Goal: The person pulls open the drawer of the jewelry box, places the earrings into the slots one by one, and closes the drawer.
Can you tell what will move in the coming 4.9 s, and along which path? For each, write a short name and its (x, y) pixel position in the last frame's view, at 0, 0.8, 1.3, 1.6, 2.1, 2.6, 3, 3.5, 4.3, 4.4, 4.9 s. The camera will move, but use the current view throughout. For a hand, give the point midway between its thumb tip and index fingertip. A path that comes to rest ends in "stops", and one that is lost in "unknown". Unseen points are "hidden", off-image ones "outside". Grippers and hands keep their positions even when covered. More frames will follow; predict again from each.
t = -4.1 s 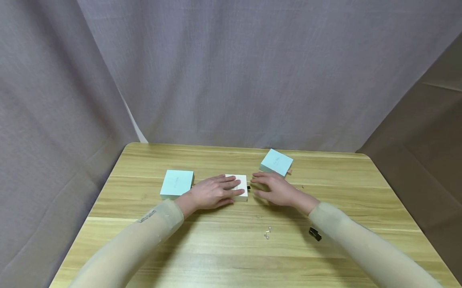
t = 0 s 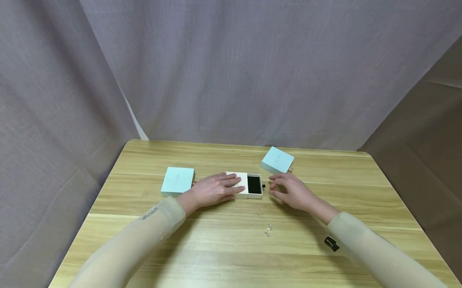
small silver earring: (270, 227) (270, 227) (269, 227) (267, 226) (264, 223) (264, 222) (264, 222) (263, 220) (271, 221) (270, 221) (267, 219)

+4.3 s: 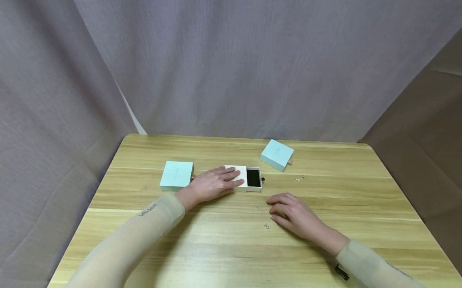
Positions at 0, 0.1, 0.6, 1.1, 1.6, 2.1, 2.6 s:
small silver earring: (271, 214) (270, 214) (267, 212) (270, 211) (269, 208) (267, 187) (259, 177)
right hand: (278, 215) (277, 215) (275, 213) (277, 211) (277, 207) (275, 187) (269, 178)

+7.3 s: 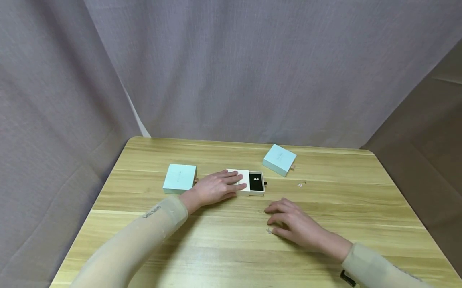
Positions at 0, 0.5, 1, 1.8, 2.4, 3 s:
small silver earring: (269, 231) (268, 231) (267, 230) (265, 228) (264, 221) (264, 200)
right hand: (277, 227) (276, 230) (275, 230) (273, 227) (272, 221) (272, 199)

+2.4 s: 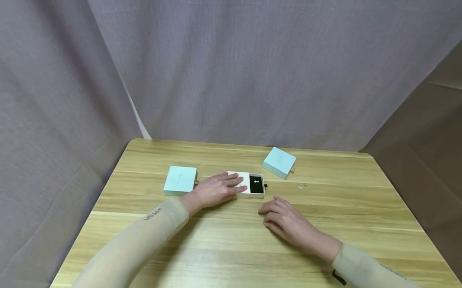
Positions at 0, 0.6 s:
small silver earring: (264, 223) (264, 202)
right hand: (272, 223) (273, 201)

